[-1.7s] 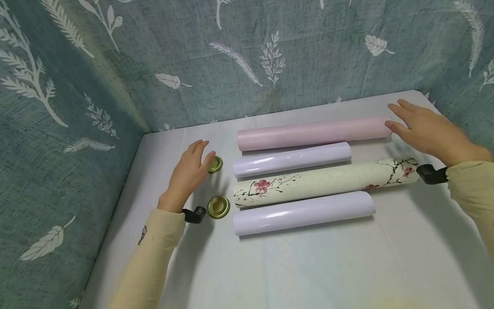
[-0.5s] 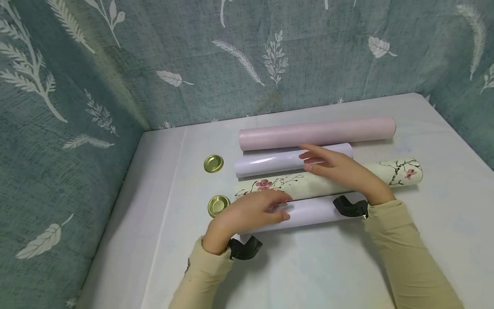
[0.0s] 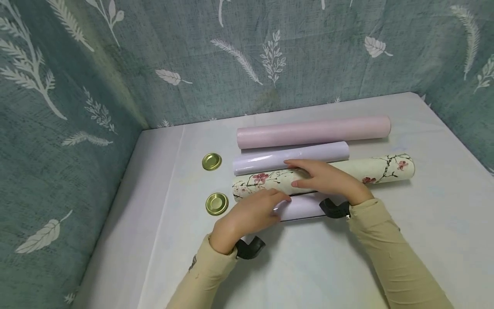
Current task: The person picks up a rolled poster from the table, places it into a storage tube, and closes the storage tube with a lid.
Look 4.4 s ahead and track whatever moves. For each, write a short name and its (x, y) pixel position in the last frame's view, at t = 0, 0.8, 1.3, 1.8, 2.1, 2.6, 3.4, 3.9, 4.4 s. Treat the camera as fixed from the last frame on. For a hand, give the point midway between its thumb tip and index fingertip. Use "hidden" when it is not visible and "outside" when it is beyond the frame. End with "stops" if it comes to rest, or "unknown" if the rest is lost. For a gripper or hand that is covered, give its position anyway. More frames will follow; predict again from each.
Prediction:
rolled glossy lavender-white poster: (302, 208) (296, 207) (289, 203) (276, 199) (264, 197) (250, 195) (232, 193) stops
cream floral storage tube: (324, 177) (330, 174) (332, 174) (332, 174) (332, 173) (331, 172) (332, 173) (338, 174) (337, 172)
left hand: (277, 208) (257, 209) (247, 202) (226, 191) (211, 185) (198, 174) (180, 160) (174, 160) (175, 157)
right hand: (282, 173) (287, 171) (288, 169) (288, 169) (287, 169) (286, 175) (287, 176) (292, 177) (292, 176)

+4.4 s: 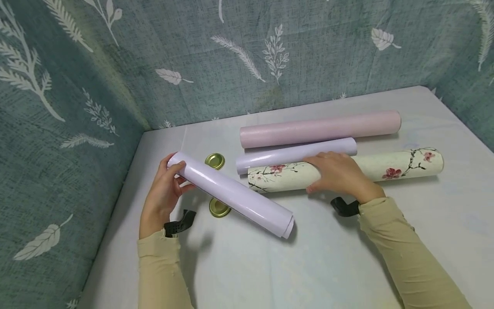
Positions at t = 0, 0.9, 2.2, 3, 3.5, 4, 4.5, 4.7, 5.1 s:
rolled glossy lavender-white poster: (232, 194) (199, 184) (185, 172) (188, 173) (188, 173) (193, 176) (194, 171) stops
left hand: (176, 158) (141, 164) (126, 165) (132, 164) (132, 164) (143, 162) (172, 159) (170, 159) (168, 160)

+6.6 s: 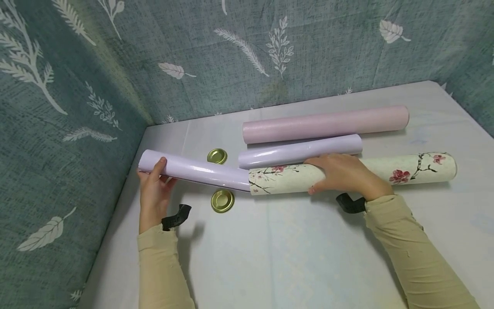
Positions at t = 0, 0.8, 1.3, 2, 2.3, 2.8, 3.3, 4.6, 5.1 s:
rolled glossy lavender-white poster: (198, 173) (201, 176) (205, 178) (211, 180) (212, 180) (214, 181) (217, 182) (221, 182) (223, 182)
left hand: (153, 157) (150, 163) (159, 164) (171, 171) (174, 171) (181, 173) (186, 174) (193, 178) (196, 180)

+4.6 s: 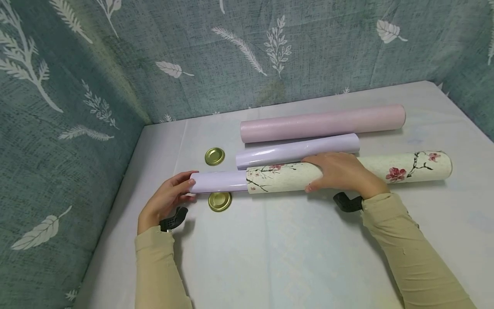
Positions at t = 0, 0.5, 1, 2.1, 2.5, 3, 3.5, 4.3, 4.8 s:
rolled glossy lavender-white poster: (218, 181) (221, 181) (223, 181) (226, 181) (228, 181) (230, 180) (232, 180) (235, 181) (238, 181)
left hand: (191, 177) (194, 179) (197, 178) (203, 179) (207, 178) (213, 178) (216, 177) (222, 179) (227, 178)

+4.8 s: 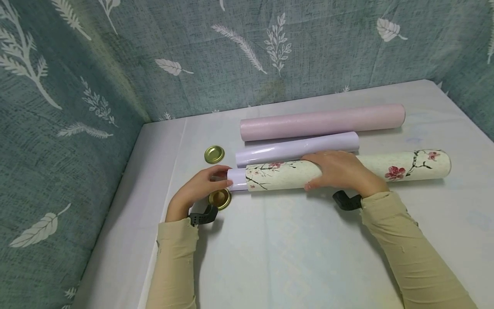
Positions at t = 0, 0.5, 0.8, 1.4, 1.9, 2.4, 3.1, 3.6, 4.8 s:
round gold metal lid: (220, 198) (220, 198) (220, 198) (220, 198) (220, 198) (220, 198) (220, 198) (220, 198) (229, 192)
left hand: (226, 176) (228, 176) (230, 177) (235, 175) (240, 175) (242, 174) (243, 175) (243, 175) (225, 180)

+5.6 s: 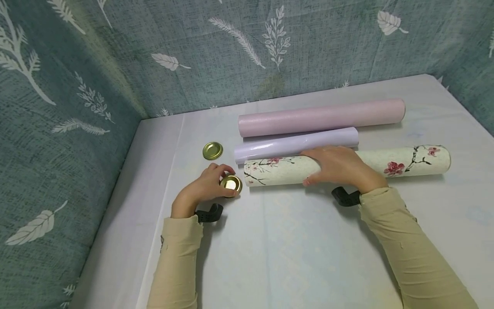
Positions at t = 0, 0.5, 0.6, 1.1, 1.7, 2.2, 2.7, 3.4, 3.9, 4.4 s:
round gold metal lid: (231, 185) (226, 184) (226, 184) (224, 181) (226, 181) (228, 181) (231, 179) (235, 177) (236, 174) (237, 173)
left hand: (230, 184) (225, 182) (225, 182) (224, 176) (223, 178) (230, 176) (230, 170) (236, 167) (239, 171) (242, 172)

